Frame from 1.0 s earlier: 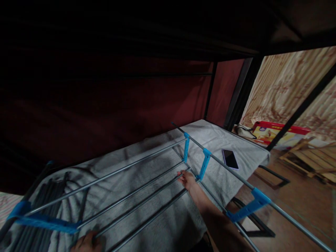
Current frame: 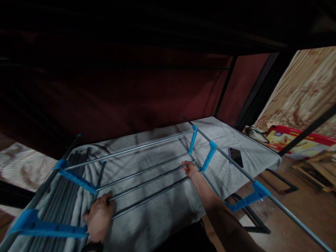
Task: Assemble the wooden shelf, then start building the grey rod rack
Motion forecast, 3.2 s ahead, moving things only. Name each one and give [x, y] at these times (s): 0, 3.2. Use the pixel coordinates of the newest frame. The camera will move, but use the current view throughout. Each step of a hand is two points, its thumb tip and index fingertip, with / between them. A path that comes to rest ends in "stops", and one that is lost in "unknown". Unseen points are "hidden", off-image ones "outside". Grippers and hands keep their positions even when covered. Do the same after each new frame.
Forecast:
left hand: [109, 200]/[111, 197] [99, 197]/[96, 201]
right hand: [185, 156]/[184, 157] [194, 161]/[194, 161]

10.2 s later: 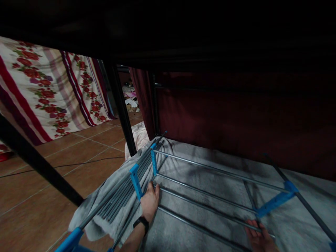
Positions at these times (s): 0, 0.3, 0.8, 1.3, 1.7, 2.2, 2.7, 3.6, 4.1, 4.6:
right hand: [258, 227]/[262, 227] [260, 228]/[263, 227] [258, 230]/[263, 230] [258, 229]/[264, 229] [258, 228]/[261, 228] [259, 230]/[262, 228] [258, 225]/[260, 225] [262, 225]/[262, 225] [267, 229]/[268, 229] [267, 230]/[271, 229]

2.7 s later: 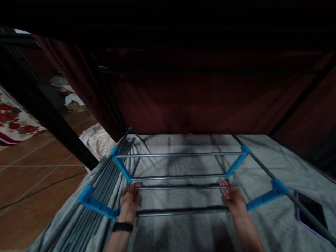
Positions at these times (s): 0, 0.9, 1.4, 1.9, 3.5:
right hand: [228, 186]/[229, 185] [230, 184]/[230, 184] [233, 186]/[234, 185] stops

